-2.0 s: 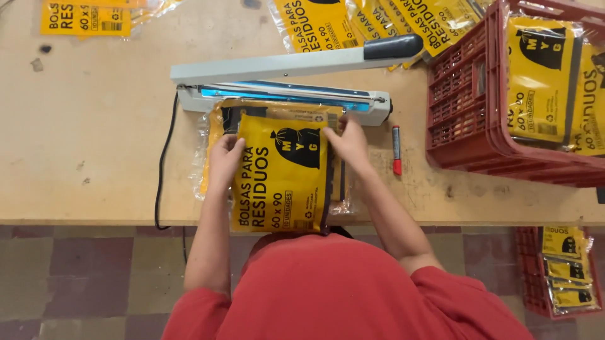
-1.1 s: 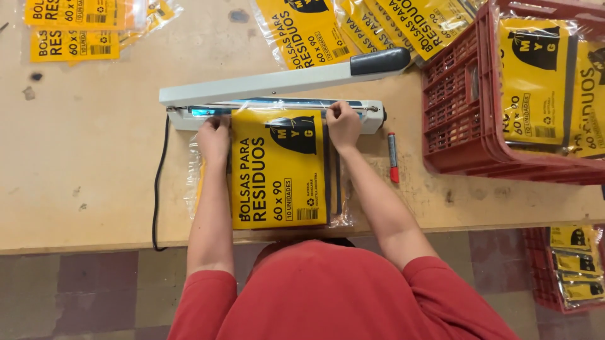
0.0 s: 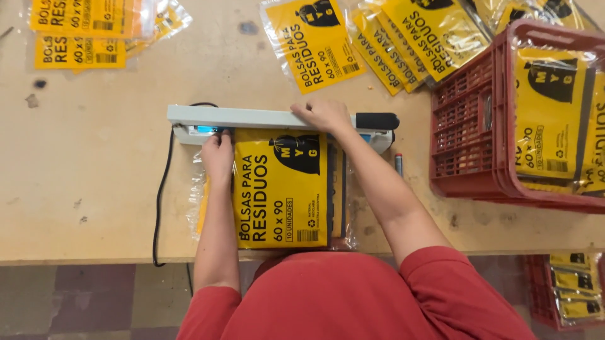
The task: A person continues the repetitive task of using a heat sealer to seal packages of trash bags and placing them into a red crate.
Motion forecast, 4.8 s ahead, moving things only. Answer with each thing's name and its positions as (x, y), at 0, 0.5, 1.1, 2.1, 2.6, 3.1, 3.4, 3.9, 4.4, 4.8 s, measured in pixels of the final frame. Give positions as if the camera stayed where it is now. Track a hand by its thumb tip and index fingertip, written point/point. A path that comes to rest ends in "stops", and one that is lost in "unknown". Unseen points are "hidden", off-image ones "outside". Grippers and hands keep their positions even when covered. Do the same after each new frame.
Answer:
white heat sealer with black-handled lever: (284, 119) (282, 120) (281, 119) (276, 139) stops
yellow 60x90 trash bag package: (283, 188) (282, 193) (284, 191) (283, 199) (431, 171) outside stops
yellow 60x90 trash bag package: (436, 33) (436, 33) (436, 33) (436, 33) (436, 33) (436, 33) (436, 33) (431, 33) (471, 12) (580, 149)
left hand: (228, 135)/(233, 142) (249, 154)/(247, 164) (259, 159)/(247, 161) (255, 199)/(252, 202) (277, 225)/(277, 223) (285, 201)/(283, 205) (288, 197)/(281, 202) (284, 199)/(279, 202) (301, 186)/(296, 190) (320, 200)/(326, 195)
right hand: (290, 107)/(311, 122) (289, 108)/(309, 120) (289, 108)/(308, 118) (334, 194)/(351, 173) (546, 239)/(562, 230) (572, 49)/(571, 64) (413, 68)/(423, 47) (415, 61)/(410, 60) outside (520, 115)/(531, 113)

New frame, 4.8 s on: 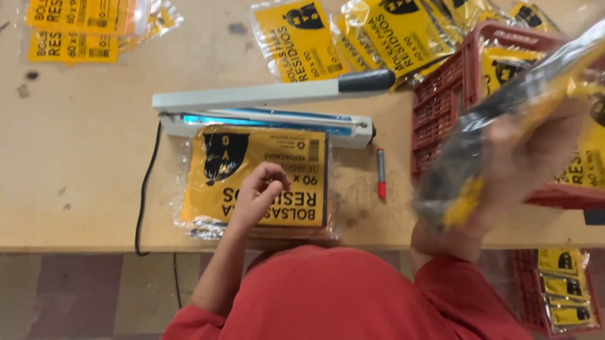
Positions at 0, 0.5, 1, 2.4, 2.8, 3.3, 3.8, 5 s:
white heat sealer with black-handled lever: (274, 92) (274, 92) (274, 92) (274, 110) (272, 105) (271, 103) (280, 106) (288, 112)
yellow 60x90 trash bag package: (510, 127) (288, 206) (286, 197) (276, 180) (271, 172) (274, 169) (277, 180) (602, 140)
left hand: (280, 182)/(286, 177) (261, 180)/(250, 174) (238, 170)/(237, 168) (233, 139)/(234, 146) (248, 140)/(241, 148) (263, 148)/(242, 150) (256, 157)/(242, 164) (281, 181)/(276, 183)
right hand: (465, 102)/(473, 99) (326, 180)/(340, 166) (344, 150)/(346, 149) (289, 101)/(303, 114) (284, 96)/(300, 110) (284, 91)/(297, 105) (300, 92)/(299, 98) outside

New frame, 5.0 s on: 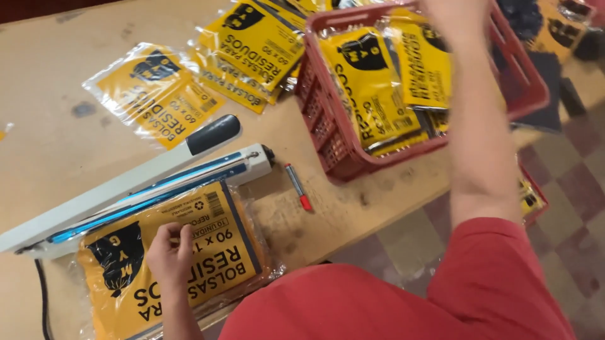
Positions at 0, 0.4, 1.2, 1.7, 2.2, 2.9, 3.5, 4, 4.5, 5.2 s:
white heat sealer with black-handled lever: (121, 184) (121, 184) (121, 184) (121, 184) (121, 184) (121, 184) (121, 184) (211, 175) (207, 179) (200, 177)
yellow 60x90 trash bag package: (255, 42) (255, 42) (250, 50) outside (311, 108) (247, 239) (248, 240) (243, 234) stops
left hand: (187, 228)/(185, 231) (193, 222)/(193, 230) (194, 229)/(194, 237) (211, 210)/(209, 222) (215, 259)/(191, 196) (184, 232)/(186, 233) (176, 227)/(182, 231) (166, 227)/(178, 241) (195, 224)/(197, 233) (214, 228)/(197, 237)
right hand: outside (245, 46)/(254, 31) (257, 50)/(283, 29) (265, 4)/outside (343, 160)/(374, 133) (276, 174)/(272, 182) (258, 175)/(274, 174) (221, 161)/(239, 161) (217, 162)/(241, 162) (214, 158)/(239, 159)

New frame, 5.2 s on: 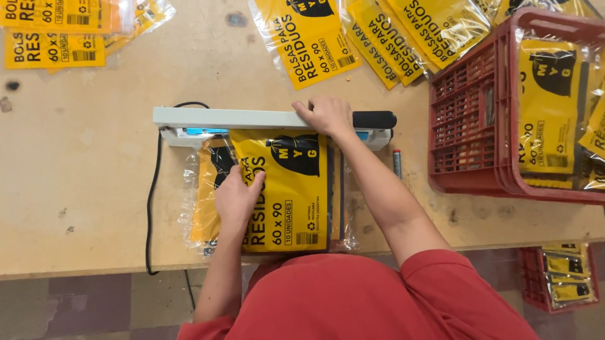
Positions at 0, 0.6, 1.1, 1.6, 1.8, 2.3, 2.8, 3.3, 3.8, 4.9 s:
white heat sealer with black-handled lever: (275, 119) (292, 124) (298, 149) stops
yellow 60x90 trash bag package: (283, 192) (284, 184) (306, 204) outside outside stops
yellow 60x90 trash bag package: (438, 26) (438, 26) (438, 26) (438, 26) (438, 26) (438, 26) (448, 24) (429, 29) (530, 50) (347, 261)
yellow 60x90 trash bag package: hidden hidden hidden hidden hidden hidden hidden hidden (485, 38) (319, 204)
left hand: (265, 173)/(245, 174) (255, 178)/(246, 181) (287, 226)/(281, 233) (318, 234)/(318, 229) (300, 212)/(297, 208) (290, 194)/(284, 195) (304, 194)/(296, 197) (311, 185)/(306, 193) (320, 193)/(315, 196) (294, 237)/(282, 228)
right hand: (292, 105)/(312, 117) (304, 111)/(301, 109) (340, 225)/(349, 200) outside outside (394, 47)/(399, 37) (407, 30)/(407, 38) (421, 3)/(428, 21) outside (373, 193)/(389, 182)

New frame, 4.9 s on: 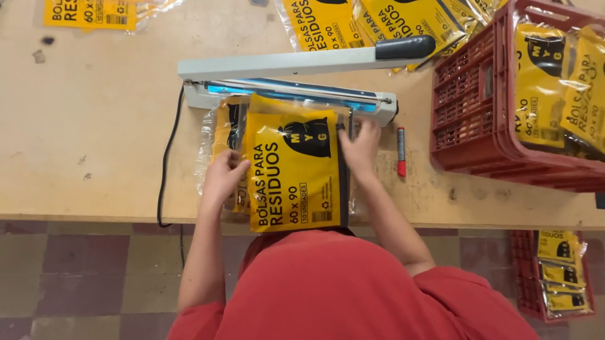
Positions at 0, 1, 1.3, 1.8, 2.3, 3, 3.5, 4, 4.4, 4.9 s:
white heat sealer with black-handled lever: (305, 61) (305, 61) (305, 61) (307, 65) (289, 76) (283, 60) (280, 60) (282, 64) (295, 66) (295, 66)
yellow 60x90 trash bag package: (297, 170) (283, 158) (287, 155) (286, 153) (286, 148) (280, 135) (277, 135) (278, 141) (277, 151) (518, 106)
yellow 60x90 trash bag package: (291, 161) (270, 200) (263, 212) stops
left hand: (254, 163)/(245, 159) (229, 109)/(227, 113) (235, 103)/(233, 108) (231, 96)/(235, 106) (233, 97)/(232, 102) (266, 107)/(248, 114) (270, 112)/(245, 115) (267, 125)/(245, 121) (256, 145)/(254, 142) (258, 157)/(254, 155)
right hand: (336, 134)/(352, 122) (330, 108)/(332, 110) (338, 107)/(343, 106) (301, 40)/(315, 44) (294, 62)/(315, 79) (282, 51)/(301, 69) (283, 53)/(303, 71) (291, 45)/(308, 65) (319, 123)/(343, 100) (589, 106)/(603, 110)

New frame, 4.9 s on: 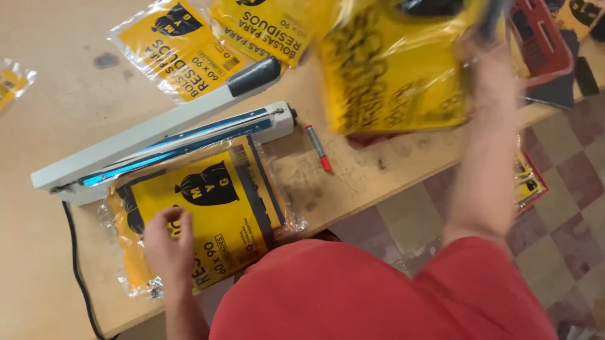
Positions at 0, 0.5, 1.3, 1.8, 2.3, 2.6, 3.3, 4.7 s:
white heat sealer with black-handled lever: (159, 126) (159, 126) (159, 126) (183, 132) (185, 146) (177, 146) (184, 140) (159, 156)
yellow 60x90 trash bag package: (406, 57) (457, 44) (457, 44) (457, 44) (457, 44) (457, 44) (457, 44) hidden
yellow 60x90 trash bag package: (203, 222) (224, 213) (228, 210) (226, 204) (225, 212) (224, 215) (223, 207) hidden
left hand: (187, 214)/(183, 212) (161, 208)/(153, 212) (148, 194)/(153, 197) (140, 190)/(147, 194) (143, 191)/(152, 197) (163, 205)/(167, 215) (187, 212)/(180, 224) (234, 227)/(234, 227)
right hand: (458, 40)/(470, 40) (274, 151)/(280, 140) (249, 139)/(259, 141) (172, 112)/(207, 114) (190, 123)/(220, 129) (186, 121)/(214, 128) (189, 113)/(215, 122) unknown

